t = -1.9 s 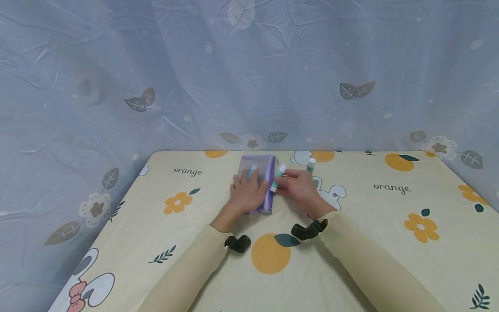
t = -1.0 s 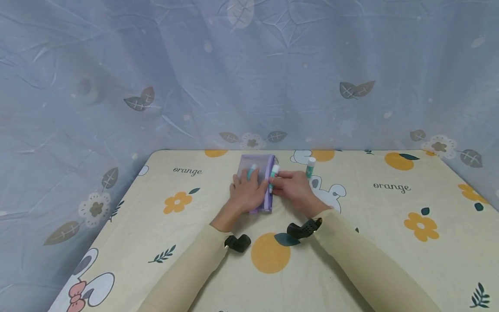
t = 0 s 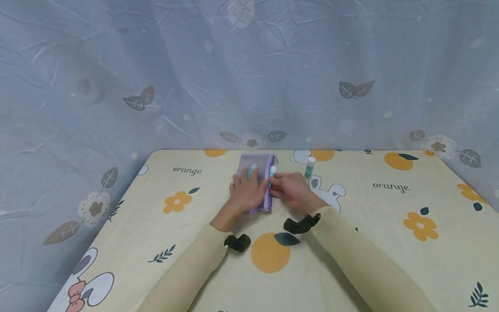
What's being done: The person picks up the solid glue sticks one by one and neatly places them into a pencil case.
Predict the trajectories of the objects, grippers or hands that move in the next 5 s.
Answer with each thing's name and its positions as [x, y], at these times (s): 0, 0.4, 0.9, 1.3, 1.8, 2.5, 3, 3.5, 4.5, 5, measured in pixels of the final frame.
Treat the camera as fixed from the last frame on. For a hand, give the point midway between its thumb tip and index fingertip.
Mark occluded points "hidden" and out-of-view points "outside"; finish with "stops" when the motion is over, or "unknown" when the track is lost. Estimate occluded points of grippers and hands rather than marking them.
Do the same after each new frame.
green and white glue stick: [271, 178] [264, 178] [261, 177] [259, 178] hidden hidden hidden hidden hidden hidden
right hand: [269, 177] [267, 178] [266, 178] [267, 177] [267, 176] [276, 172] [279, 159] [279, 155] [289, 147] [303, 141]

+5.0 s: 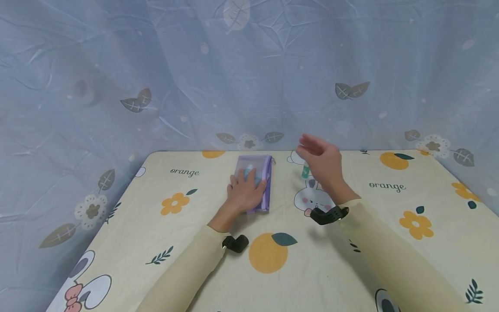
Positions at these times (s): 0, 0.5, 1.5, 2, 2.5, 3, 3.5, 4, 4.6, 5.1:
green and white glue stick: [306, 170] [306, 170] [306, 169] [305, 169] [304, 168] [303, 169] [297, 171] [291, 172] [288, 174] [277, 178]
right hand: [299, 141] [311, 140] [305, 159] [304, 166] [303, 166] [302, 167] [295, 167] [289, 169] [285, 173] [276, 175]

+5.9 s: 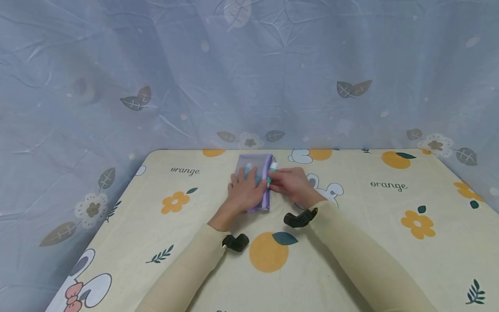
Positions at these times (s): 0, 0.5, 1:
green and white glue stick: [271, 176] [263, 176] [259, 176]

